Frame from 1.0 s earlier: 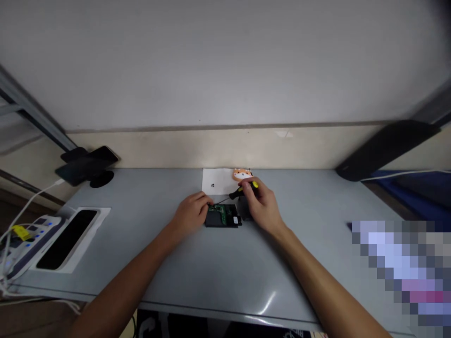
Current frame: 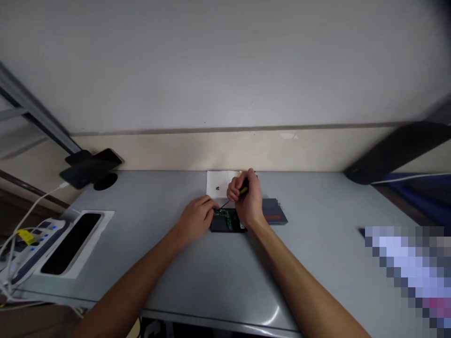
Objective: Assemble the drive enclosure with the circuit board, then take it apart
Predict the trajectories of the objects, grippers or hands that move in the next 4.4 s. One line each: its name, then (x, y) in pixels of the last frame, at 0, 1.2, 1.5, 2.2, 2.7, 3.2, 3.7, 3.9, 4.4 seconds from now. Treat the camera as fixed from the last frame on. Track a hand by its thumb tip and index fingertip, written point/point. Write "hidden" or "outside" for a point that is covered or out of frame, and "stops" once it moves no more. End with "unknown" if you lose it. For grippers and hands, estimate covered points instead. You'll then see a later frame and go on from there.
right hand: (251, 166)/(243, 188) (247, 168)/(239, 185) (246, 167)/(233, 180) (244, 170)/(232, 177) (246, 169)/(231, 173) (243, 171)/(234, 173) (246, 170)/(231, 174) (239, 175)/(237, 184) (237, 176)/(234, 185)

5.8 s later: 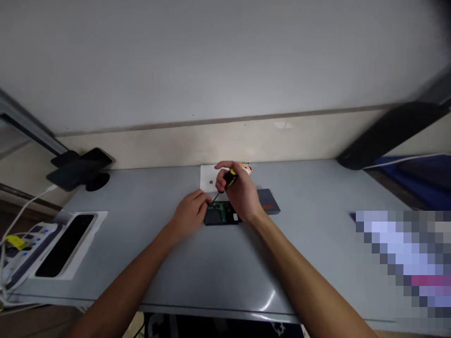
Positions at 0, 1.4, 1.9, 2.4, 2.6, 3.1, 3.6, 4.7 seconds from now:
right hand: (235, 161)/(221, 172) (222, 169)/(218, 178) (223, 169)/(221, 173) (224, 167)/(210, 172) (224, 169)/(223, 180) (220, 170)/(227, 176) (227, 168)/(232, 176) (229, 164)/(232, 175)

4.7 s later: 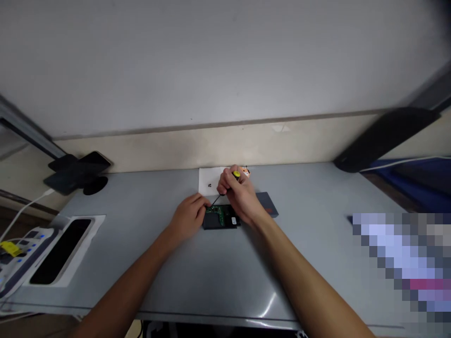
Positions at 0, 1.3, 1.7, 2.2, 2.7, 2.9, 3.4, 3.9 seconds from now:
right hand: (227, 169)/(230, 180) (228, 168)/(216, 175) (235, 164)/(229, 175) (225, 168)/(231, 180) (233, 165)/(219, 170) (222, 173)/(227, 180) (225, 171)/(222, 179) (222, 172)/(223, 177)

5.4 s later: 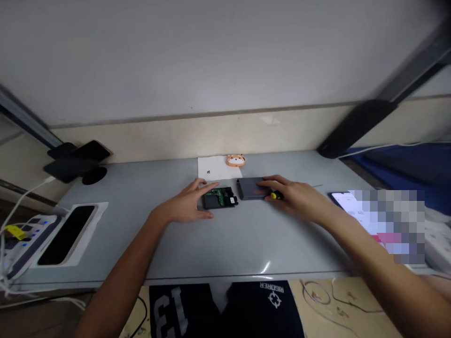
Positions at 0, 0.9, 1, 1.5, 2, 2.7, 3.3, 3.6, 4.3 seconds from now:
black and yellow screwdriver: (285, 193) (260, 203) (259, 204) (255, 167) (237, 171) (242, 172) (244, 173) (242, 173) (236, 170)
enclosure base with green circuit board: (218, 198) (222, 198) (222, 199) (231, 199) (224, 188) stops
gray vented enclosure cover: (254, 188) (230, 195) (231, 196) (233, 193) (226, 182) (225, 179) stops
left hand: (213, 215)/(220, 184) (220, 212)/(220, 182) (220, 212)/(222, 185) (222, 207)/(222, 188) (212, 185)/(215, 184) (212, 187)/(212, 178) (211, 187)/(212, 182) stops
right hand: (269, 196)/(258, 183) (245, 206)/(233, 196) (243, 206)/(233, 196) (278, 147)/(257, 159) (242, 165)/(236, 169) (255, 157)/(244, 169) (254, 157)/(242, 170) (253, 158)/(241, 170) (241, 163)/(235, 169)

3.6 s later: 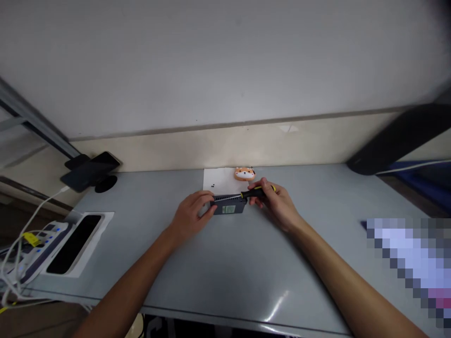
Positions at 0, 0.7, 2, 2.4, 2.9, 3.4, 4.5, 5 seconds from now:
black and yellow screwdriver: (248, 193) (241, 189) (272, 192) (267, 193) (267, 192) (269, 187) (250, 187) (260, 186)
gray vented enclosure cover: (228, 200) (226, 200) (223, 201) (223, 201) (225, 201) (224, 201) (222, 198) (229, 213)
left hand: (213, 206)/(215, 202) (210, 205)/(214, 204) (216, 207)/(227, 204) (217, 209)/(228, 202) (221, 213)/(234, 203) (219, 213)/(234, 204) (210, 203)/(210, 195) (214, 206)/(216, 205)
right hand: (261, 178)/(247, 189) (247, 182)/(240, 187) (284, 175)/(277, 187) (280, 177)/(273, 186) (281, 178)/(273, 188) (287, 174)/(276, 183) (261, 180)/(250, 185) (275, 174)/(262, 182)

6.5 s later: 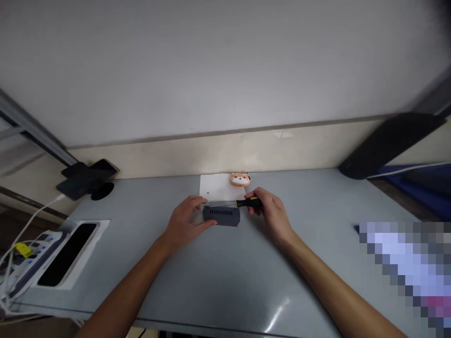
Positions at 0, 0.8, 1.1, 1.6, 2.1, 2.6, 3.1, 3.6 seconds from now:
black and yellow screwdriver: (243, 203) (244, 191) (232, 197) (249, 193) (259, 197) (260, 197) (260, 197) (264, 193)
left hand: (215, 221)/(207, 203) (214, 220)/(210, 209) (211, 217)/(205, 210) (205, 216)/(202, 211) (220, 223)/(226, 207) (220, 220)/(226, 206) (218, 219)/(229, 208) (214, 220)/(225, 207)
right hand: (257, 189)/(246, 200) (254, 184)/(244, 190) (237, 192)/(234, 197) (262, 182)/(252, 188) (269, 184)/(261, 193) (271, 184)/(262, 192) (273, 183)/(264, 191) (278, 183)/(270, 189)

